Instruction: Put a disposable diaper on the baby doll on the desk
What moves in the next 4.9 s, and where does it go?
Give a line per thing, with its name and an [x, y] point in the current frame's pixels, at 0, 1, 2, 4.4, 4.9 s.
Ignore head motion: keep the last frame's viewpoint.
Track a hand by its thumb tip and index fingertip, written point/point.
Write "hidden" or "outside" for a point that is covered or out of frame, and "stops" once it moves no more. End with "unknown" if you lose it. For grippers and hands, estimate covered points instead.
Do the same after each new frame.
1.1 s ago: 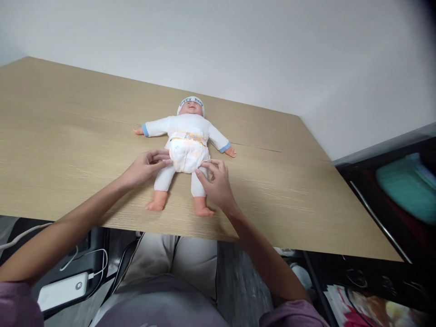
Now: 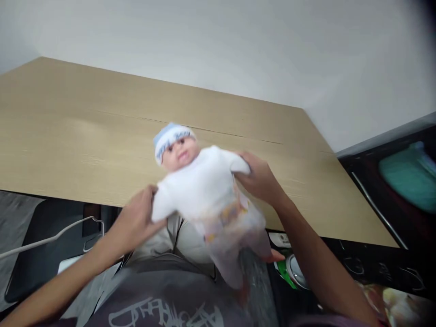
baby doll in white outfit and blue-white cap: [208, 195] [181, 272] [183, 275] [175, 280] [175, 278]
white disposable diaper with orange print: [230, 227] [202, 294] [203, 299] hidden hidden
left hand: [165, 214]/[160, 196] [150, 293]/[144, 270] [204, 281]/[203, 273] [211, 318]/[213, 295] [212, 326]/[211, 297]
right hand: [229, 169]/[225, 158] [204, 246]/[201, 235] [206, 253]/[200, 247] [200, 231]/[205, 220] [220, 224]/[222, 218]

